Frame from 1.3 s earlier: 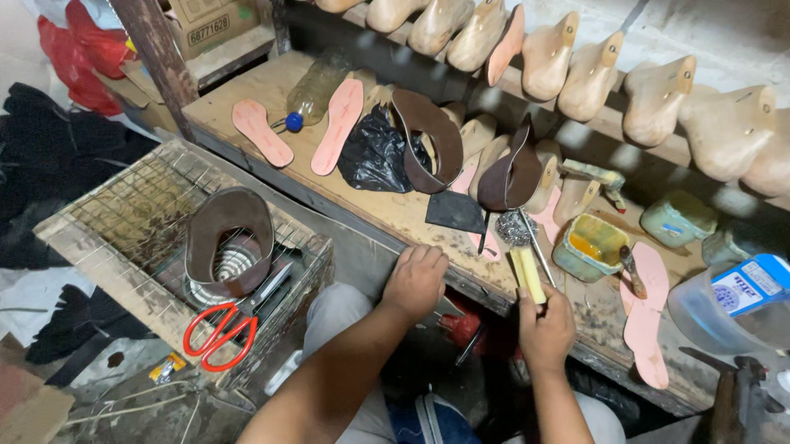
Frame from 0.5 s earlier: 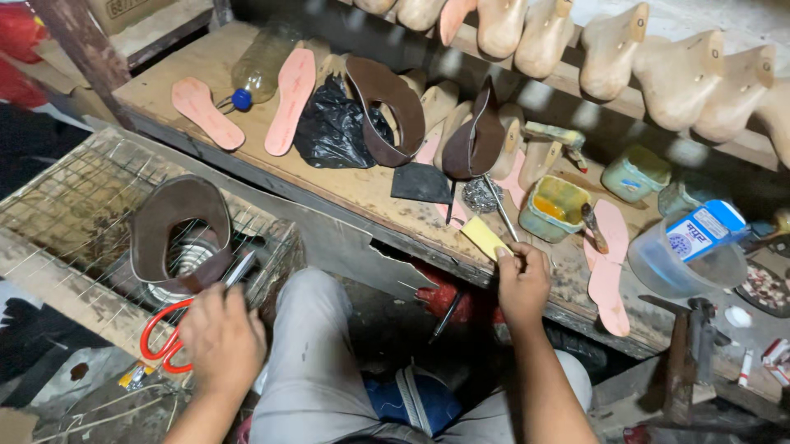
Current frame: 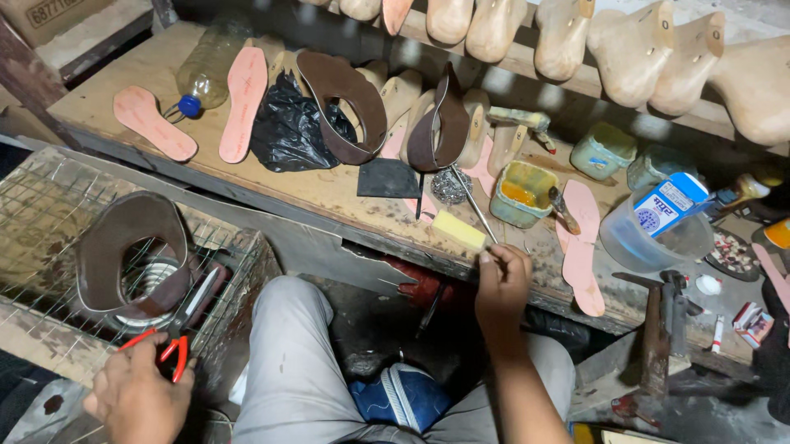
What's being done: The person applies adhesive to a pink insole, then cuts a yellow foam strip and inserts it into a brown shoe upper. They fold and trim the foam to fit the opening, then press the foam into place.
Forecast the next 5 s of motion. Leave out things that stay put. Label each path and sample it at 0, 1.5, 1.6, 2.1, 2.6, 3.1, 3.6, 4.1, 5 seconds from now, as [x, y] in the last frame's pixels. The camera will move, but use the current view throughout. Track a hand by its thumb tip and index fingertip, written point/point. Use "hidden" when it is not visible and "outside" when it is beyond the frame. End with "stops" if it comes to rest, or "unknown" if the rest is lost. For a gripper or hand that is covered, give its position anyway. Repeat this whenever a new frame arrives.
red-handled scissors: [175, 328] [506, 257] [502, 252] [495, 242] [443, 286] [431, 282] [432, 285] stops
yellow foam strip: [459, 231] [476, 234] [467, 236] [451, 247] [421, 204] [420, 200] [403, 198] [411, 204] [427, 212]
left hand: [194, 369]/[157, 339] [467, 232]/[478, 226] [453, 232]/[469, 232] [439, 250]/[440, 225] [420, 217]/[418, 203] [417, 213]/[414, 197] [406, 214]/[413, 195] [406, 218]/[412, 201] [423, 227]/[421, 215]
right hand: [486, 256]/[494, 249] [486, 265]/[491, 254] [473, 263]/[485, 250] [470, 258]/[493, 238] [439, 298]/[435, 289] [428, 295]/[425, 285] [431, 293]/[421, 287] [428, 302]/[424, 292] [431, 300]/[425, 292]

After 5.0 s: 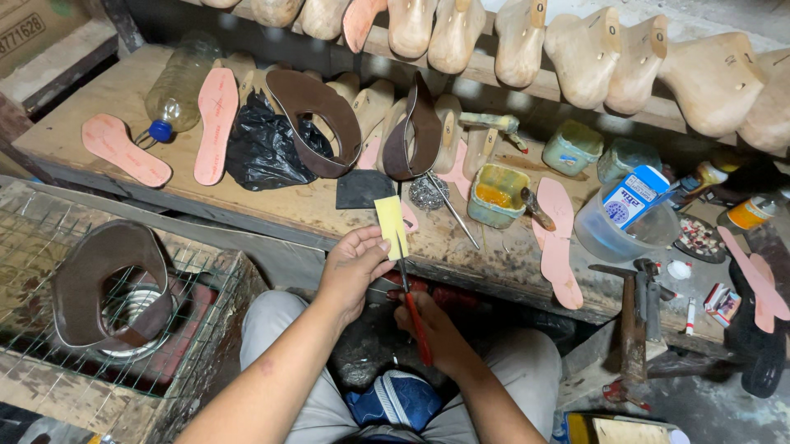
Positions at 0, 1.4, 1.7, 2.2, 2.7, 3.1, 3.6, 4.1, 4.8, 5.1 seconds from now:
red-handled scissors: [409, 296] [410, 297] [415, 298] [458, 264] [421, 303] [417, 295] [418, 294] stops
yellow foam strip: [391, 227] [393, 227] [361, 230] [412, 286] [392, 225] [398, 225] [401, 227] [403, 226] [398, 225] [407, 241]
left hand: [386, 243]/[385, 231] [388, 243]/[388, 233] [372, 243]/[365, 220] [401, 290]/[403, 269] [391, 244]/[387, 234] [397, 244]/[395, 234] [399, 245]/[399, 235] [402, 242]/[402, 234] [394, 220]/[392, 208] [403, 240]/[401, 225]
right hand: [400, 311]/[394, 303] [399, 312]/[396, 299] [404, 310]/[401, 299] [431, 284]/[446, 266] [416, 313]/[408, 305] [405, 309]/[403, 294] [408, 304]/[406, 290] [413, 298]/[412, 303] stops

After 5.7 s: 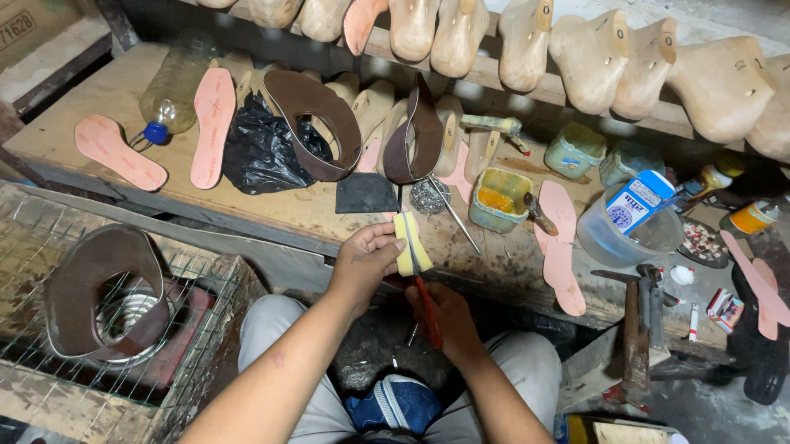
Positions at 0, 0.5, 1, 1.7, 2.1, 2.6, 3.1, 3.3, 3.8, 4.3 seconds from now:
red-handled scissors: [418, 280] [433, 270] [511, 272] [564, 250] stops
yellow foam strip: [406, 244] [409, 236] [353, 241] [334, 214] stops
brown shoe upper: [412, 137] [412, 137] [412, 137] [412, 137] [412, 137] [412, 137] [402, 128] [390, 113] [298, 270] [293, 356]
left hand: [399, 242]/[401, 227] [412, 230]/[415, 218] [347, 238]/[351, 226] [321, 209]/[303, 199] [312, 191]/[300, 185] [293, 185]/[294, 179] [295, 184]/[295, 175] [304, 176]/[308, 176] [341, 175]/[361, 180] [365, 304]/[376, 311]
right hand: [409, 290]/[412, 306] [425, 280]/[430, 296] [511, 292]/[534, 284] [553, 270]/[584, 278] [517, 230]/[523, 222] [351, 135]/[354, 126] [374, 82]/[377, 84] [362, 97]/[360, 93] [385, 253]/[369, 234] [406, 317]/[398, 303]

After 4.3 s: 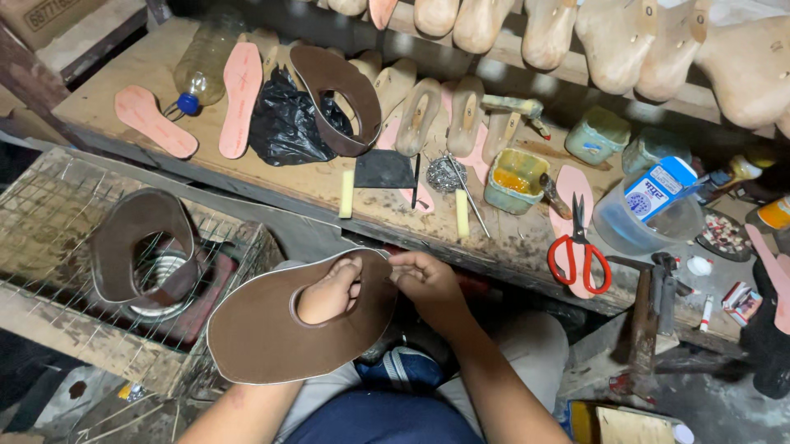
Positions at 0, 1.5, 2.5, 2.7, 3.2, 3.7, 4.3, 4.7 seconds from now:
yellow foam strip: [462, 213] [456, 212] [386, 245] [388, 245] [392, 246] [372, 240] [375, 223] [374, 221]
brown shoe upper: [300, 317] [305, 283] [313, 279] [318, 273] [324, 260] [330, 254] [330, 251] [326, 258]
left hand: [360, 260]/[370, 268] [322, 263]/[315, 273] [336, 256]/[345, 244] [348, 252]/[347, 245] [350, 231]/[353, 211] [367, 236]/[357, 201] [354, 238]/[349, 194] [338, 236]/[338, 195]
right hand: [397, 276]/[391, 263] [421, 227]/[439, 216] [368, 241]/[368, 247] [374, 243]/[373, 246] [383, 238]/[378, 243] [362, 239]/[364, 234] [360, 217]/[362, 214] [363, 210]/[365, 207]

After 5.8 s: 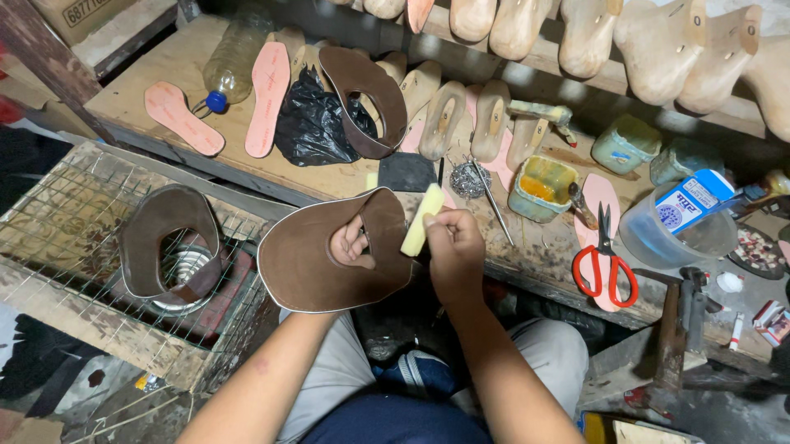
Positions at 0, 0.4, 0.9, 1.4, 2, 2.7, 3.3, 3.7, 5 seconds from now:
yellow foam strip: [422, 221] [414, 239] [377, 255] [370, 262] [354, 261] [354, 269] [362, 272] [360, 255] hidden
brown shoe upper: [334, 253] [317, 260] [296, 298] [289, 308] [291, 278] [308, 284] [317, 262] [312, 268] [341, 322]
left hand: [377, 253]/[373, 197] [360, 258]/[351, 214] [355, 278]/[355, 257] [331, 277]/[331, 273] [329, 260]/[339, 263] [336, 259]/[341, 257] [353, 266]/[347, 257] [352, 254]/[347, 241] [368, 288]/[368, 280]
right hand: [429, 220]/[432, 221] [411, 239]/[417, 223] [378, 246]/[369, 245] [369, 253]/[362, 251] [359, 262]/[368, 258] [353, 257]/[361, 250] [362, 257]/[363, 254] [364, 242]/[378, 238] [368, 285]/[376, 286]

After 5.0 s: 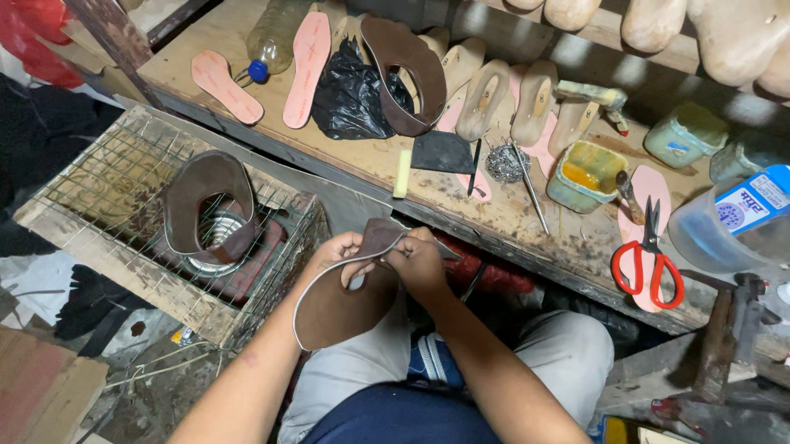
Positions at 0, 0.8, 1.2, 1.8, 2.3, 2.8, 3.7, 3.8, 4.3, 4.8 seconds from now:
yellow foam strip: hidden [361, 250] [364, 245] [369, 238] [368, 231] [374, 227] [378, 233] [374, 228] [365, 232] [356, 237]
brown shoe upper: [351, 286] [316, 284] [325, 281] [315, 269] [326, 233] [333, 231] [331, 248] [325, 252] [317, 269] [310, 268]
left hand: [381, 250]/[382, 243] [346, 235]/[360, 226] [345, 232]/[354, 237] [338, 229]/[356, 223] [375, 209]/[370, 213] [374, 221]/[380, 202] [375, 224]/[372, 214] [377, 232]/[374, 221] [356, 253]/[358, 240] [337, 247]/[344, 233]
right hand: [384, 252]/[391, 255] [367, 244]/[386, 223] [362, 254]/[377, 229] [364, 249]/[370, 232] [368, 225]/[373, 220] [377, 217]/[371, 204] [375, 217]/[383, 211] [377, 222]/[384, 209] [362, 248]/[351, 238] [358, 243]/[354, 233]

